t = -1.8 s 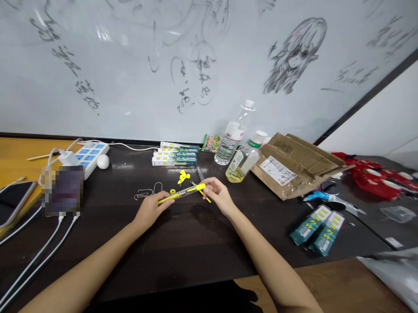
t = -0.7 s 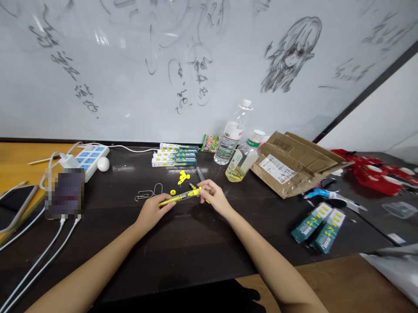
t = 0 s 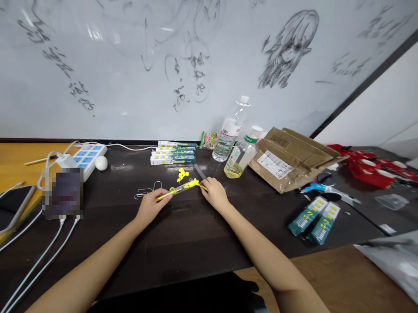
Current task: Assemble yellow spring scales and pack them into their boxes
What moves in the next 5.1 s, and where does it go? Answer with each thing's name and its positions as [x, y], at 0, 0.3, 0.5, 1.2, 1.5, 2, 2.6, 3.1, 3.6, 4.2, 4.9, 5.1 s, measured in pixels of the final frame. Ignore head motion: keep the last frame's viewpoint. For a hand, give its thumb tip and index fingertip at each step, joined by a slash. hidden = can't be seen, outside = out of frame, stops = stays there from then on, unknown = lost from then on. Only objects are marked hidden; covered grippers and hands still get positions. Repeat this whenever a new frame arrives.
yellow spring scale with clear tube: [178, 190] [179, 192] [178, 193] [180, 198] [179, 198] [179, 193] [181, 193] [180, 193] stops
small yellow plastic cap: [186, 174] [186, 174] [186, 174] [185, 174] [185, 174] [200, 185] [203, 187] [203, 188] [203, 191] stops
right hand: [203, 187]/[201, 187] [201, 184]/[199, 183] [197, 188]/[197, 186] [187, 170]/[185, 169] [188, 175]/[186, 173] [203, 187]/[202, 186] [203, 189]/[203, 187] [202, 191]/[202, 187] [203, 186]/[206, 194] stops

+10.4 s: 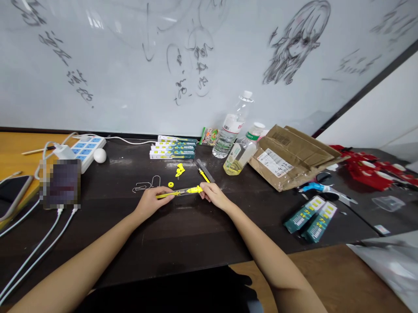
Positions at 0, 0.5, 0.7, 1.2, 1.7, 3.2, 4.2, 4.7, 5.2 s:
yellow spring scale with clear tube: [179, 193] [179, 193] [179, 193] [179, 192] [185, 199] [188, 202] [186, 198] [184, 194] [182, 192]
left hand: [173, 197]/[173, 196] [173, 197]/[172, 195] [173, 197]/[173, 196] [172, 195]/[172, 194] [181, 209]/[183, 205] [196, 202]/[198, 189] [194, 200]/[195, 187] [191, 196]/[193, 186] [189, 194]/[191, 184]
right hand: [200, 185]/[204, 197] [200, 187]/[203, 193] [200, 185]/[203, 198] [198, 189]/[195, 184] [200, 186]/[196, 185] [198, 192]/[200, 193] [196, 192]/[198, 191] [198, 191]/[197, 186] [196, 189]/[192, 183]

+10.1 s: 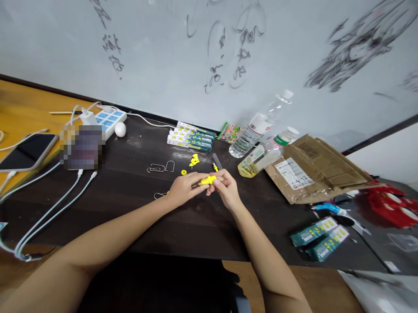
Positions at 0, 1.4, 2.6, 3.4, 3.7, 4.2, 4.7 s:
yellow spring scale with clear tube: [197, 183] [196, 184] [184, 189] [183, 183] [163, 176] [161, 177] [168, 180]
small yellow plastic cap: [214, 178] [213, 177] [191, 163] [181, 158] [160, 152] [159, 153] [172, 155]
U-shaped wire handle: [170, 166] [170, 166] [170, 166] [170, 166] [170, 166] [178, 164] [186, 163]
left hand: [207, 188]/[211, 178] [203, 185]/[203, 179] [192, 175]/[189, 162] [185, 170]/[179, 156] [162, 158]/[161, 152] [161, 161]/[161, 154] [173, 164]/[172, 155]
right hand: [214, 181]/[213, 178] [208, 183]/[207, 175] [197, 186]/[195, 189] [181, 205]/[188, 206] [187, 184]/[187, 185] [171, 165]/[168, 165] [191, 163]/[189, 162]

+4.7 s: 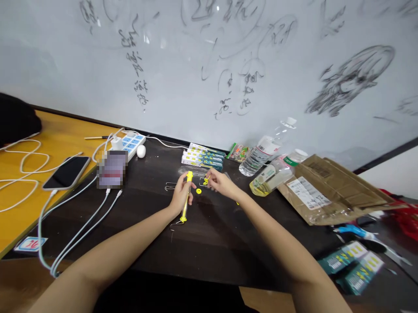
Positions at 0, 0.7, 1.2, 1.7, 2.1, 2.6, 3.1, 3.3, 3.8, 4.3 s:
yellow spring scale with clear tube: [187, 197] [193, 214] stops
small yellow plastic cap: [190, 174] [212, 199] [213, 200] [215, 198] [215, 198] [215, 198] [213, 198] [213, 200] [214, 201] [212, 195]
U-shaped wire handle: [204, 181] [217, 202] [218, 198] hidden hidden hidden [217, 202] [217, 204] [218, 204] [218, 193]
left hand: [192, 182]/[190, 173] [211, 206]/[210, 201] [210, 208]/[210, 202] [212, 202]/[207, 202] [212, 204]/[208, 204] [212, 202]/[207, 203] [212, 205]/[206, 204] [213, 205]/[206, 205] [214, 204]/[206, 206] [212, 197]/[205, 201]
right hand: [208, 181]/[205, 180] [217, 201]/[215, 201] [223, 195]/[223, 202] [216, 200]/[211, 196] [215, 201]/[210, 199] [226, 193]/[228, 200] [220, 195]/[218, 204] [219, 197]/[219, 204] [218, 197]/[221, 206] [211, 202]/[214, 206]

